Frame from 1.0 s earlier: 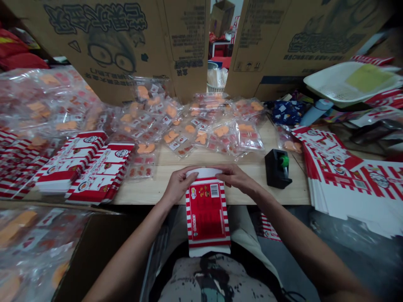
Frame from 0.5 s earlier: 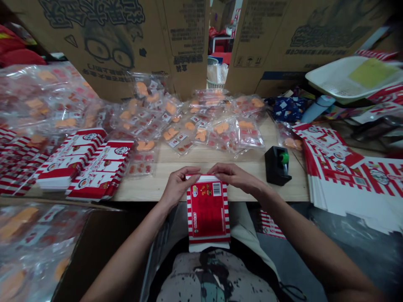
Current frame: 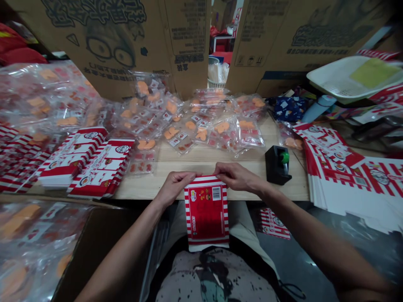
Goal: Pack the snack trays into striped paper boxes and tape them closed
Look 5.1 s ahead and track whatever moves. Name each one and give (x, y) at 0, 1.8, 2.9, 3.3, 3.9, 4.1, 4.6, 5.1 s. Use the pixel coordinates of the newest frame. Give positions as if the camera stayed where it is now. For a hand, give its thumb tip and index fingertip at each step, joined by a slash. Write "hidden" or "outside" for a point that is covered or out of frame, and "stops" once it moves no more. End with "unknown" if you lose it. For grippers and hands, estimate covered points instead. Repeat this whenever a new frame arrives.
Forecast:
red and white striped paper box: (207, 212) (230, 148) (226, 159) (225, 159) (218, 161) (220, 164) (220, 165) (226, 165)
left hand: (196, 177)/(200, 176) (221, 143)/(221, 141) (227, 157)/(232, 153) (219, 165)/(230, 157) (214, 159)/(218, 151) (216, 165)/(221, 154) (217, 166)/(216, 153) (219, 168)/(230, 165)
right hand: (219, 179)/(218, 182) (285, 179)/(288, 186) (226, 161)/(238, 137) (231, 163)/(232, 146) (224, 153)/(226, 134) (225, 158)/(227, 138) (226, 165)/(228, 141) unknown

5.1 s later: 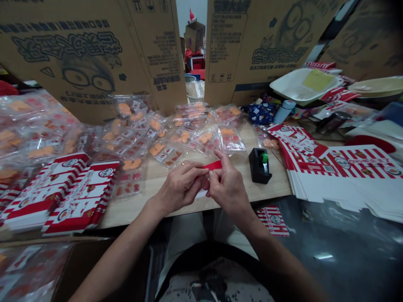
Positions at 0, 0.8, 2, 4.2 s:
red and white striped paper box: (207, 175) (191, 177) (164, 189) hidden
clear wrapped snack tray: (231, 139) (231, 139) (224, 176) (245, 149)
left hand: (201, 179)/(211, 175) (180, 158)/(175, 157) (167, 177)/(174, 167) unknown

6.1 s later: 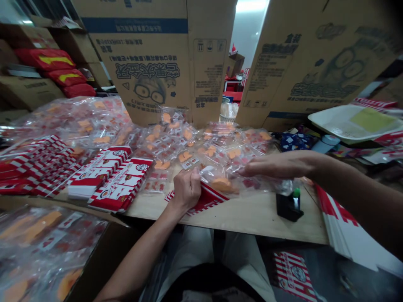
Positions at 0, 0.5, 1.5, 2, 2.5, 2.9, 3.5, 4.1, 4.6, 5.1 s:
red and white striped paper box: (201, 198) (209, 193) (219, 200) (224, 201) (228, 202) (227, 202) (224, 193) (222, 188) stops
clear wrapped snack tray: (236, 174) (233, 171) (227, 164) (233, 162) (235, 166) (226, 175) (223, 189) (222, 179) (222, 185) (223, 185)
left hand: (195, 171)/(195, 186) (190, 163)/(190, 176) (204, 187)/(198, 178) (208, 190)/(208, 183) (215, 193)/(213, 194) (217, 194)/(205, 175) (219, 196)/(218, 193) (210, 186)/(200, 176) (206, 184)/(201, 177) (207, 189)/(207, 188)

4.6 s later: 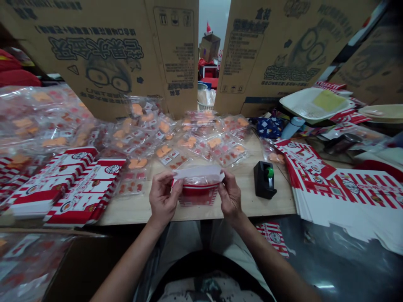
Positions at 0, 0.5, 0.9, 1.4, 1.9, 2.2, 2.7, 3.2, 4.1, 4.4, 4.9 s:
red and white striped paper box: (198, 186) (198, 185) (198, 190) (196, 192) (195, 189) (196, 192) (194, 194) (195, 192) (197, 196) (194, 195) (191, 192)
clear wrapped snack tray: (198, 180) (199, 179) (198, 179) (196, 188) hidden hidden hidden hidden hidden hidden hidden
left hand: (180, 181)/(174, 174) (181, 186)/(183, 185) (181, 183)/(187, 179) (195, 201)/(192, 179) (186, 177)/(187, 170) (181, 193)/(187, 187) (174, 193)/(183, 194) (185, 192)/(187, 177) (180, 197)/(190, 190) (179, 204)/(188, 189) (185, 198)/(187, 185)
right hand: (219, 186)/(218, 171) (220, 183)/(213, 177) (219, 180)/(215, 168) (216, 189)/(209, 177) (211, 175)/(201, 167) (216, 187)/(201, 185) (218, 188)/(200, 187) (210, 190)/(204, 183) (212, 196)/(207, 190) (216, 198)/(203, 192) (217, 188)/(208, 190)

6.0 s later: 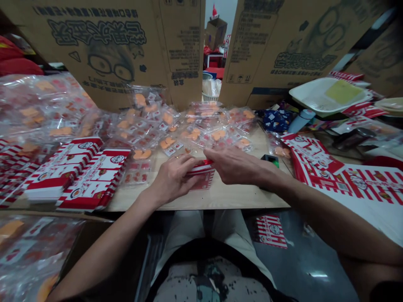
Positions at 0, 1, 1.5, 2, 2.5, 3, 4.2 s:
red and white striped paper box: (200, 174) (199, 175) (230, 168) (228, 168) (232, 168) (231, 169) (199, 179)
black tape dispenser: (270, 162) (270, 162) (270, 162) (282, 170) (276, 171) stops
left hand: (201, 174)/(203, 163) (194, 174)/(197, 167) (229, 162)/(233, 156) (229, 162)/(230, 158) (228, 160)/(231, 155) (224, 167)/(225, 168) (195, 212)/(203, 198)
right hand: (215, 166)/(208, 165) (214, 171)/(205, 169) (285, 178)/(284, 178) (278, 172)/(283, 178) (274, 181)/(276, 186) (244, 173)/(238, 167) (247, 177)/(242, 171)

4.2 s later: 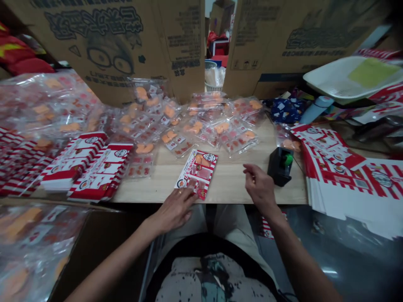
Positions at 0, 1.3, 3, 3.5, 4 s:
red and white striped paper box: (197, 174) (188, 170) hidden hidden hidden
red and white striped paper box: (102, 171) (102, 171) (105, 175) (158, 146) (195, 178)
left hand: (193, 207)/(201, 193) (191, 192)/(192, 174) (121, 173)/(113, 170) (127, 147)/(136, 150) (190, 177)/(184, 157)
right hand: (248, 172)/(243, 166) (198, 173)/(192, 166) unknown

